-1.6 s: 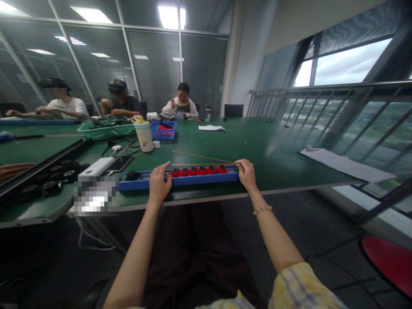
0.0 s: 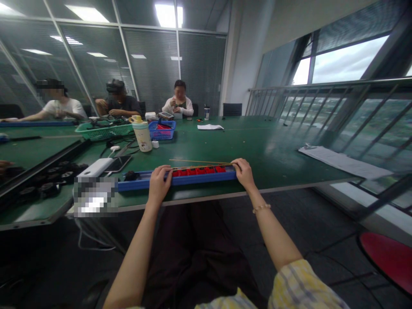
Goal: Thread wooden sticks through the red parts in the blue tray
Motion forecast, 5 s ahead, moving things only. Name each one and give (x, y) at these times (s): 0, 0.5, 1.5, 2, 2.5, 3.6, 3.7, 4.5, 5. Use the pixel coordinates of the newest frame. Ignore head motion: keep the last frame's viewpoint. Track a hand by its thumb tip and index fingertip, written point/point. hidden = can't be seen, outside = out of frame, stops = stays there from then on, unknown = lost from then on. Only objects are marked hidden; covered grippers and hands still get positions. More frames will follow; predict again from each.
thin wooden stick: (203, 161) (203, 162) (203, 164) (237, 143) (240, 135) (264, 154) (279, 162) (271, 145) (249, 129)
right hand: (234, 164)/(231, 166) (235, 164)/(231, 165) (236, 165)/(231, 164) (252, 160)/(250, 159) (248, 159)/(244, 166) (246, 161)/(242, 160) (246, 161)/(242, 159) (251, 159)/(251, 162) (250, 159)/(249, 159)

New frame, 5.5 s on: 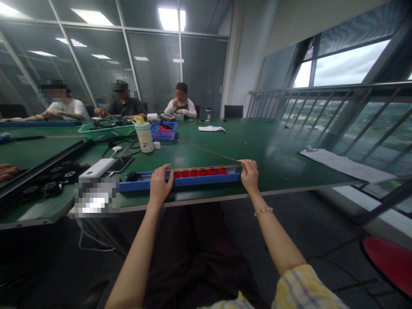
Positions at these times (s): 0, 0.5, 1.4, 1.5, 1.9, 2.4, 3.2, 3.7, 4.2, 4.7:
thin wooden stick: (211, 152) (204, 163) (203, 167) stops
right hand: (244, 166)/(237, 162) (239, 168)/(231, 164) (238, 168)/(230, 165) (238, 168)/(230, 165) (238, 167)/(231, 166) (238, 168)/(230, 167) (237, 168)/(231, 165) (242, 164)/(239, 160) (242, 163)/(239, 168) (240, 163)/(237, 167)

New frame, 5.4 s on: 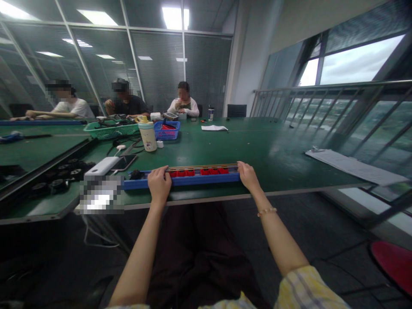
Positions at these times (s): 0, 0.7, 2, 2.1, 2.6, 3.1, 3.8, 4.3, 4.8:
thin wooden stick: (203, 166) (205, 165) (213, 164) (216, 161) (228, 158) (224, 164) stops
right hand: (239, 165)/(235, 163) (242, 164)/(240, 160) (251, 161)/(247, 164) (254, 161)/(250, 164) (258, 165)/(253, 168) (250, 171)/(251, 172) (248, 172)/(241, 170) (250, 174)/(247, 171) (248, 162)/(244, 162)

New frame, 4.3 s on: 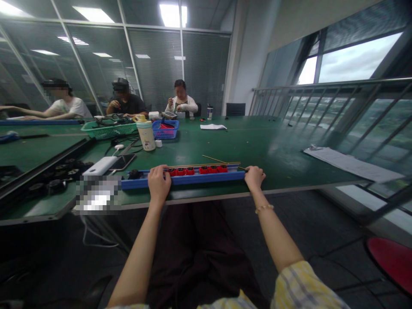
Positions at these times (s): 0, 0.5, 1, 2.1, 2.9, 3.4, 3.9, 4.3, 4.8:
thin wooden stick: (205, 165) (204, 164) (202, 165) (207, 165) (222, 160) stops
right hand: (249, 173)/(245, 170) (246, 160)/(242, 160) (238, 164)/(238, 164) (243, 163)/(240, 163) (252, 165)/(249, 164) (245, 167)/(243, 167) (247, 166)/(246, 168) (245, 171)/(242, 172) (246, 171)/(248, 169)

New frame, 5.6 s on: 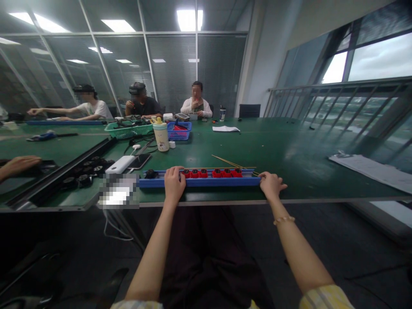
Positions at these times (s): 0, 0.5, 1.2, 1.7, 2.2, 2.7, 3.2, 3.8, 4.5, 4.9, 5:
thin wooden stick: (220, 167) (219, 168) (219, 168) (218, 167) (217, 168) (218, 168) (228, 162) (242, 164) (238, 164) stops
right hand: (263, 178)/(259, 178) (269, 175)/(265, 173) (268, 168)/(263, 166) (254, 170)/(252, 168) (254, 169)/(251, 167) (254, 169)/(250, 167) (266, 166)/(262, 166) (272, 173)/(268, 169) (264, 174)/(264, 174) (262, 177)/(262, 178) (262, 177)/(263, 178)

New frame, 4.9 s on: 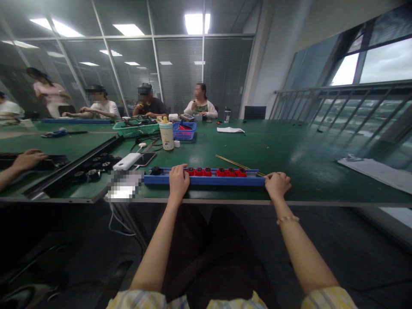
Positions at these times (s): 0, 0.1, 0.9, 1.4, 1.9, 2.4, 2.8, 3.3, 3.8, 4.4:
thin wooden stick: (240, 166) (240, 166) (241, 166) (241, 166) (241, 165) (243, 166) (243, 166) (243, 167) (243, 166) (249, 164)
thin wooden stick: (240, 167) (240, 167) (240, 167) (241, 167) (241, 166) (243, 166) (243, 166) (243, 167) (243, 166) (250, 159)
thin wooden stick: (241, 165) (242, 165) (243, 166) (243, 165) (242, 165) (243, 166) (244, 166) (243, 167) (244, 166) (250, 159)

